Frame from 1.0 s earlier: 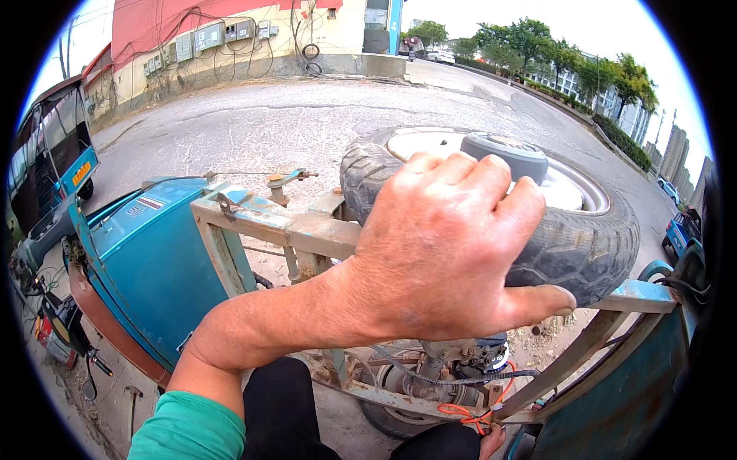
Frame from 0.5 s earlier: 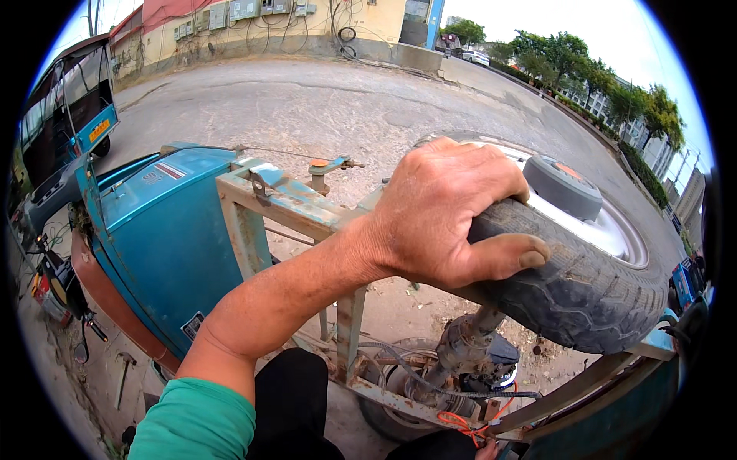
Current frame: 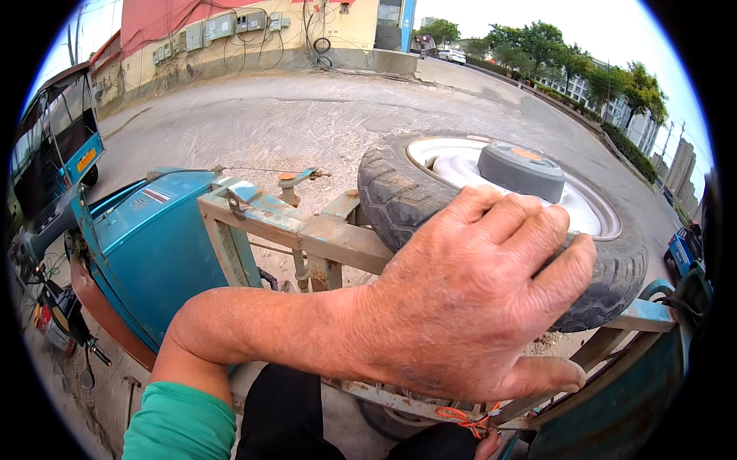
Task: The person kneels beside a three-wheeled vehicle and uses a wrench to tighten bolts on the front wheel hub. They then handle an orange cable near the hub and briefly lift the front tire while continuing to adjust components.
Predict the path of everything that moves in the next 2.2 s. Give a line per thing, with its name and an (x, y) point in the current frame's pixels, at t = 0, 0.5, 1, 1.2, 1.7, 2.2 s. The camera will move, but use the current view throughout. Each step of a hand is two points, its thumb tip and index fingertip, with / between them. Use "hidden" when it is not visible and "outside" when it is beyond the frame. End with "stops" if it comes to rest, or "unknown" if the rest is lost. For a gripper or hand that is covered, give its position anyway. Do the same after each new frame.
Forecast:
wheel with black tire and white rim: (507, 207) (476, 229) (404, 202) (466, 248) (536, 312) (498, 236)
left hand: (548, 325)/(529, 216) (400, 154)/(398, 157) (552, 298)/(511, 236) (414, 193)/(416, 195) (449, 247)/(469, 220) (390, 133)/(396, 125)

